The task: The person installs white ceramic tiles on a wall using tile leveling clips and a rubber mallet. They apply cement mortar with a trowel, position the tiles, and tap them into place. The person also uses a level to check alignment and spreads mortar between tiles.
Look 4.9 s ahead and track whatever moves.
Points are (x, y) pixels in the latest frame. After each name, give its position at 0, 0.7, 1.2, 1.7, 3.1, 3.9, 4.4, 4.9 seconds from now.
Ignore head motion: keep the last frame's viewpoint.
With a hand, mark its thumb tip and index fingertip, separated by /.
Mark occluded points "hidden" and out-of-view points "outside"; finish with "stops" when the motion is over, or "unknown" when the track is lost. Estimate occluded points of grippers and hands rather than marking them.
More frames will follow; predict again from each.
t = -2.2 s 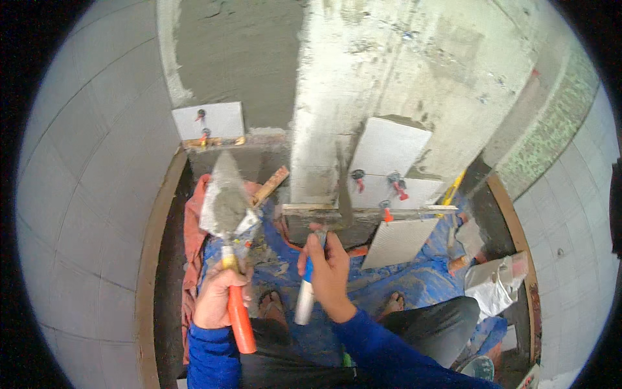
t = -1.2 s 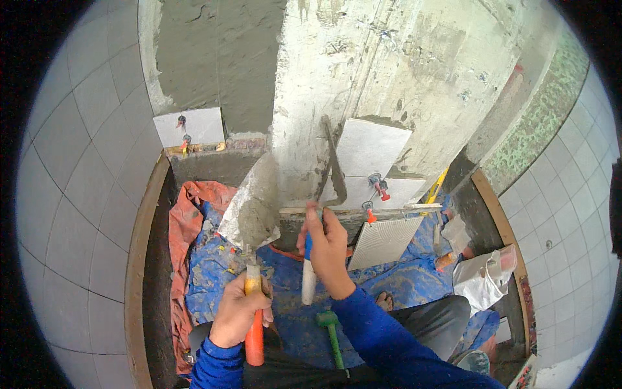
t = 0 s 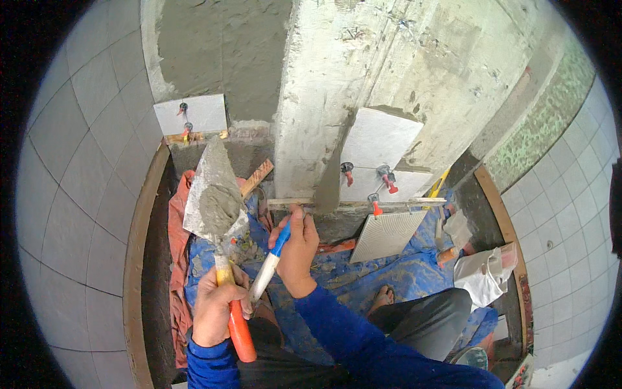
orange-handled trowel: (215, 226) (203, 224) (198, 222) (197, 225) (251, 236) (278, 223) (315, 216) (201, 140)
trowel with blue and white handle: (325, 198) (336, 174) (330, 173) (326, 187) (344, 220) (367, 235) (413, 173) (435, 117)
left hand: (241, 290)/(238, 280) (232, 287)/(228, 279) (227, 285)/(223, 278) (225, 285)/(221, 275) (263, 295)/(260, 287) (288, 289)/(290, 278) (322, 289)/(322, 276) (242, 183)/(237, 178)
right hand: (302, 207)/(289, 215) (305, 181)/(292, 188) (305, 180)/(291, 177) (303, 198)/(287, 196) (343, 249)/(354, 237) (380, 270)/(384, 252) (416, 222)/(422, 206) (452, 148)/(457, 154)

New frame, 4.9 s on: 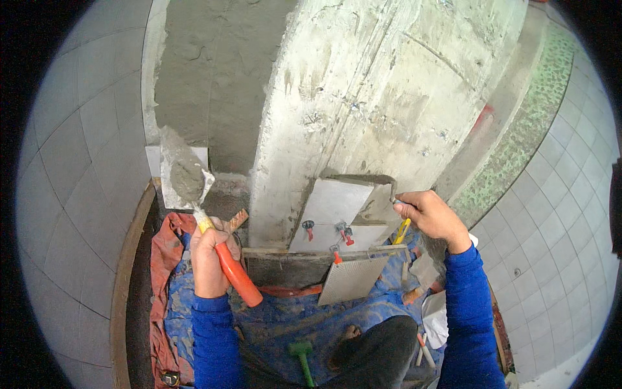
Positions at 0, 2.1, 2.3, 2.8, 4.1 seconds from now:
orange-handled trowel: (192, 198) (202, 215) (202, 214) (203, 213) (213, 211)
trowel with blue and white handle: (383, 181) (389, 162) (378, 169) (380, 171) (371, 181)
left hand: (223, 236)/(220, 232) (228, 249)/(223, 244) (228, 249)/(223, 244) (229, 247)/(225, 240) (237, 248)/(232, 241)
right hand: (396, 207)/(403, 210) (410, 182)/(416, 178) (400, 188)/(403, 185) (402, 190)/(403, 179) (405, 195)/(402, 178)

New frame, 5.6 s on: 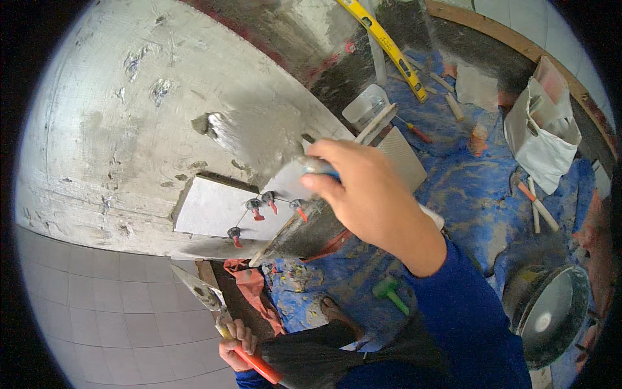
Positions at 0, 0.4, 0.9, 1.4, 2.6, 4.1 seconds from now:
orange-handled trowel: (215, 306) (215, 320) (221, 315) (220, 313) (219, 325) (220, 317)
trowel with blue and white handle: (282, 151) (282, 156) (257, 201) (262, 208) (251, 208) (255, 177)
left hand: (232, 340)/(231, 338) (226, 331)/(225, 324) (229, 326)/(229, 321) (231, 326)/(233, 322) (232, 341)/(232, 336) (232, 336)/(233, 332)
right hand: (313, 180)/(320, 160) (318, 177)/(324, 156) (289, 196)/(293, 186) (296, 207)/(302, 193) (248, 253)/(253, 233) (281, 178)/(306, 188)

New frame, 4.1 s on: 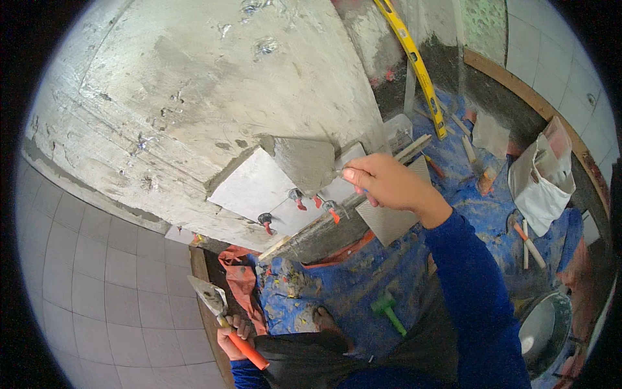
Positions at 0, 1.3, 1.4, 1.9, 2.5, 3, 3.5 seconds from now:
orange-handled trowel: (218, 307) (219, 310) (218, 311) (220, 304) (222, 304) (219, 302) (204, 317)
trowel with blue and white handle: (317, 165) (371, 137) (368, 131) (351, 140) (383, 130) (402, 104) (425, 151)
left hand: (227, 330)/(229, 325) (234, 333)/(235, 329) (233, 333)/(234, 329) (232, 326)/(234, 323) (232, 329)/(233, 325) (225, 323)/(226, 318) (200, 320)/(201, 314)
right hand: (344, 172)/(361, 187) (400, 163)/(398, 145) (400, 153)/(394, 137) (381, 157)/(377, 144) (409, 154)/(408, 141) (417, 145)/(421, 132) (445, 181)/(445, 169)

